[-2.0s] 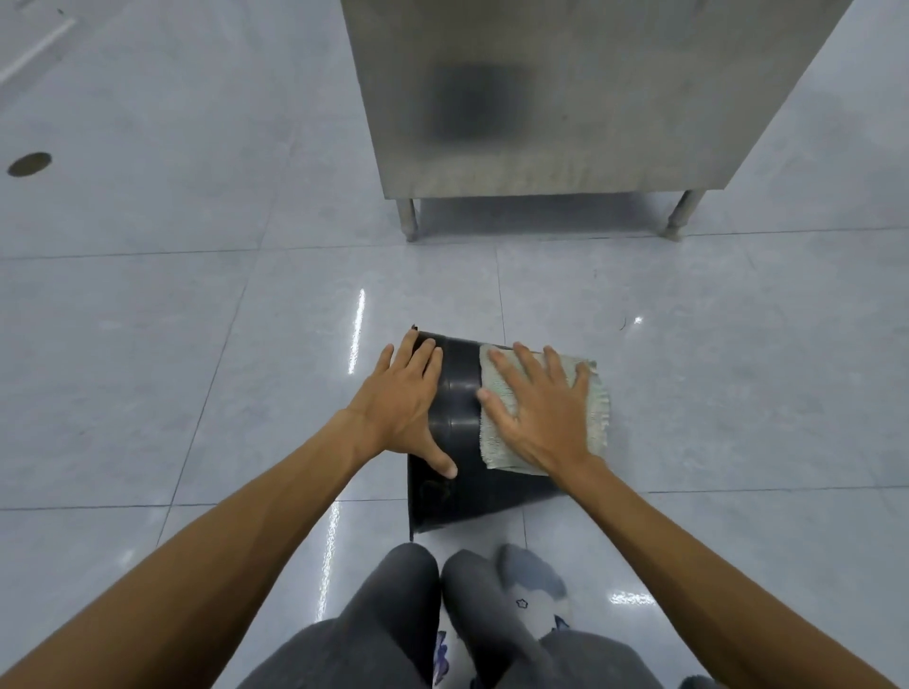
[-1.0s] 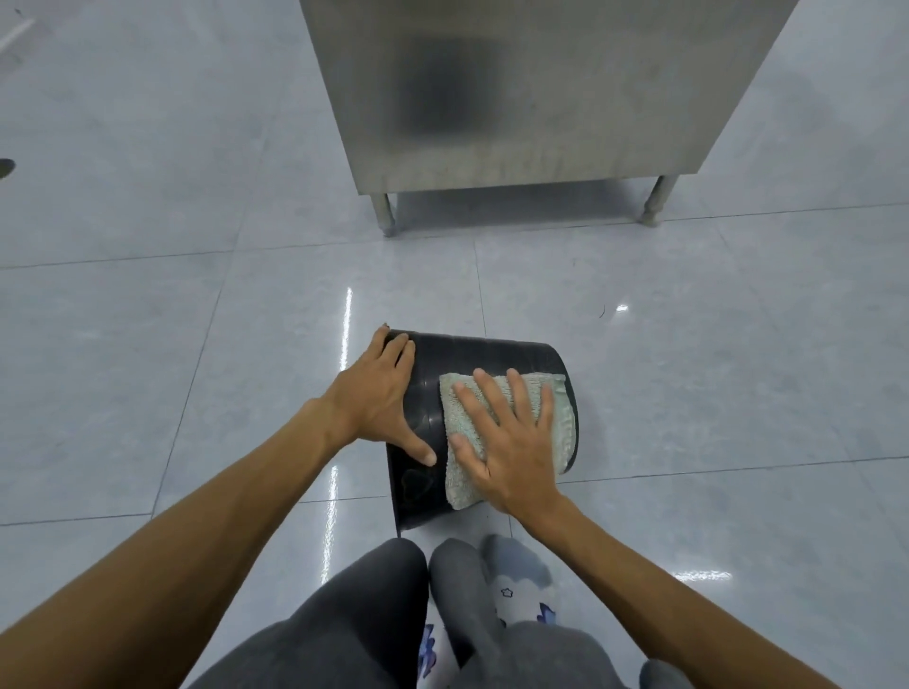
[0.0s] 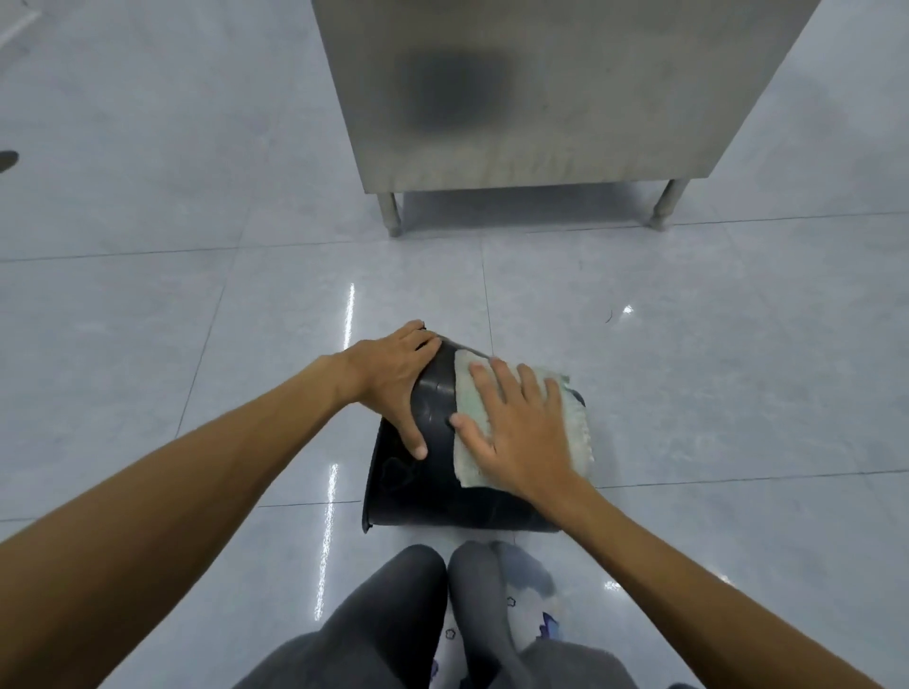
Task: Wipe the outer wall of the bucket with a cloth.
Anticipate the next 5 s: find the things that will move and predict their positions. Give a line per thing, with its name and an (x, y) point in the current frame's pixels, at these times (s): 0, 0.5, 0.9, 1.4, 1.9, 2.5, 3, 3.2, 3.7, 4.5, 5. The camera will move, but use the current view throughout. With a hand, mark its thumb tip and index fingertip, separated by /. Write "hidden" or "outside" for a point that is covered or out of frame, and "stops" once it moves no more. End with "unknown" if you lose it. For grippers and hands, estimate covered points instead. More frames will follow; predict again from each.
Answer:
black plastic bucket: (473, 440) (491, 405) (488, 399) (483, 394) (487, 411) (486, 411) (490, 407) (490, 410) (490, 395) (495, 397) (485, 411)
pale green cloth: (520, 422) (527, 371) (534, 359) (524, 409) (519, 357) (535, 428) (540, 381) (537, 367) (519, 391) (542, 364) (522, 366)
left hand: (426, 456)/(438, 346) (439, 473)/(444, 341) (451, 445)/(440, 320) (454, 428)/(446, 309) (453, 461)/(437, 337) (454, 455)/(443, 328) (457, 467)/(435, 343) (456, 479)/(432, 357) (466, 433)/(442, 314) (475, 411)/(445, 324) (453, 450)/(440, 339)
right hand: (458, 415)/(480, 371) (491, 321)/(495, 318) (490, 320)/(501, 314) (476, 403)/(495, 361) (495, 312)/(500, 313) (479, 438)/(510, 384) (491, 348)/(503, 324) (484, 314)/(497, 313) (472, 380)/(484, 338) (496, 313)/(497, 322) (481, 322)/(494, 345)

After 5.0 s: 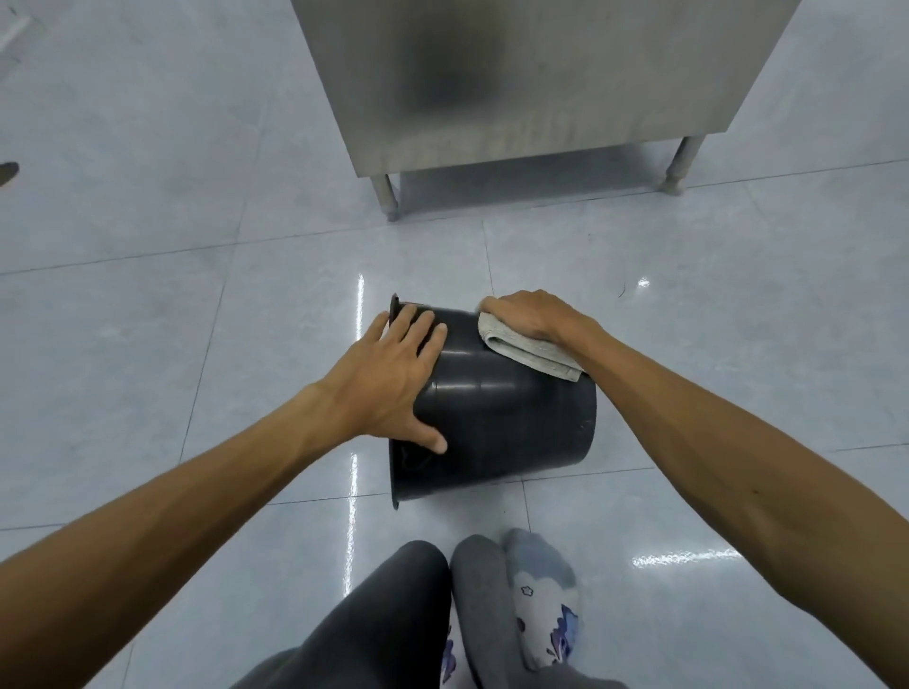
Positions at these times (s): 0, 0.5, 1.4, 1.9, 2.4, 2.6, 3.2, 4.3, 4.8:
black plastic bucket: (490, 398) (475, 416) (477, 421) (476, 416) (474, 377) (468, 374) (465, 379) (466, 380) (464, 372)
pale green cloth: (528, 348) (517, 361) (531, 377) (523, 383) (515, 331) (497, 325) (482, 390) (487, 396) (481, 343)
left hand: (455, 442)/(437, 325) (438, 466)/(422, 324) (451, 450)/(409, 343) (449, 439)/(418, 334) (427, 435)/(394, 303) (421, 423)/(389, 295) (419, 430)/(387, 303) (420, 443)/(384, 316) (415, 424)/(381, 294)
right hand: (482, 304)/(498, 328) (486, 314)/(497, 343) (482, 341)/(489, 323) (466, 366)/(477, 332) (465, 289)/(471, 291) (445, 283)/(452, 292) (423, 398)/(439, 345) (427, 413)/(446, 355) (415, 347)/(440, 297)

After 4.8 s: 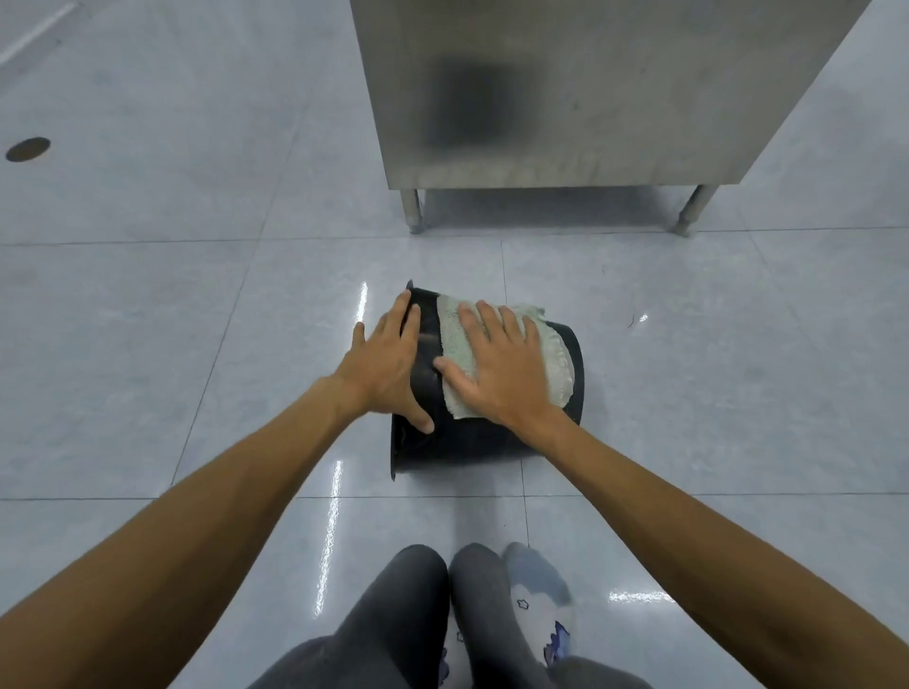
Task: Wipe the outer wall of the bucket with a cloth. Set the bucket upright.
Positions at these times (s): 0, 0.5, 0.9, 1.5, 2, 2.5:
black plastic bucket: (486, 384) (487, 373) (478, 380) (410, 371) stops
pale green cloth: (504, 358) (519, 364) (534, 334) (531, 345) (504, 371) (506, 372)
left hand: (436, 429)/(413, 301) (466, 347)/(429, 275) (449, 339)/(448, 343) (490, 408)/(479, 390) (466, 478)/(472, 456) (476, 463)/(436, 441)
right hand: (442, 355)/(468, 311) (486, 345)/(493, 320) (557, 291)/(534, 307) (562, 295)/(528, 296) (497, 334)/(495, 312) (499, 360)/(499, 317)

